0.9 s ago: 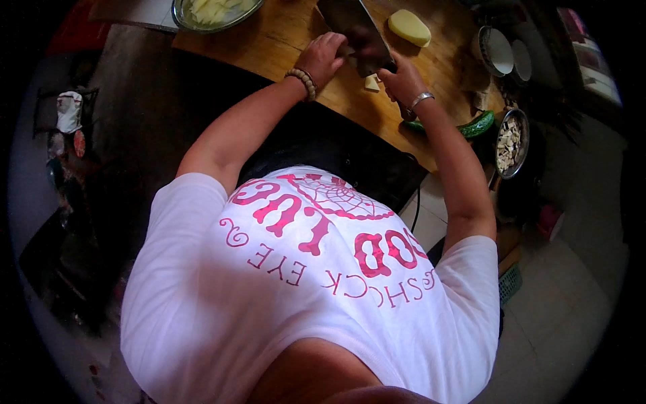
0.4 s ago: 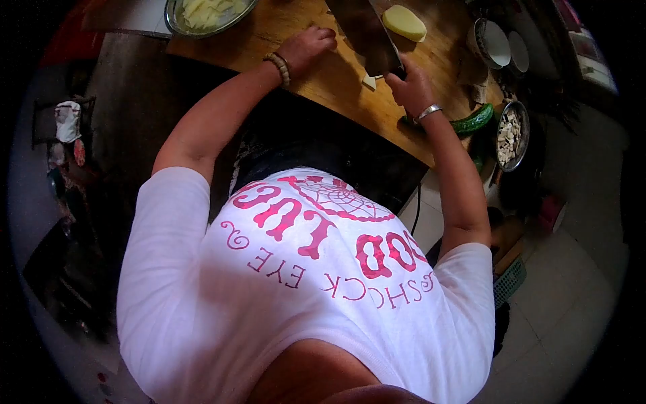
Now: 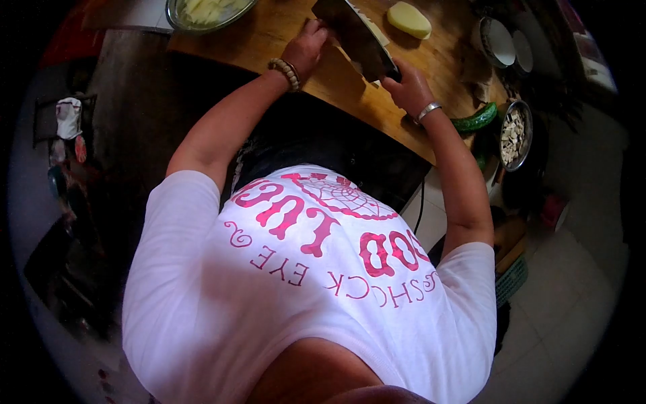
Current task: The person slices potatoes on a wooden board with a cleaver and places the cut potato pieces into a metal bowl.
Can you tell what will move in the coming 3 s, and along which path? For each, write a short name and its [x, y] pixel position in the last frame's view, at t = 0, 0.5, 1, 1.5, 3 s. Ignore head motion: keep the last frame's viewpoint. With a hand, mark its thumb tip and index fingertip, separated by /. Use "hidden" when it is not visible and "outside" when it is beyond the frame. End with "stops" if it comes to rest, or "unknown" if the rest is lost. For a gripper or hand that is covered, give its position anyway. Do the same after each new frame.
steel cleaver: [355, 38] [357, 39] [352, 38] [347, 35] [418, 131]
sliced peeled potato piece: [341, 39] [336, 42] [330, 46] [333, 49] [371, 41]
left hand: [327, 42]/[330, 34] [325, 41]/[325, 34] [322, 42]/[326, 36] [319, 43]/[327, 38] [346, 43]/[370, 10]
right hand: [382, 79]/[386, 65] [383, 80]/[386, 68] [381, 76]/[381, 61] [376, 71]/[377, 52] [423, 184]/[431, 172]

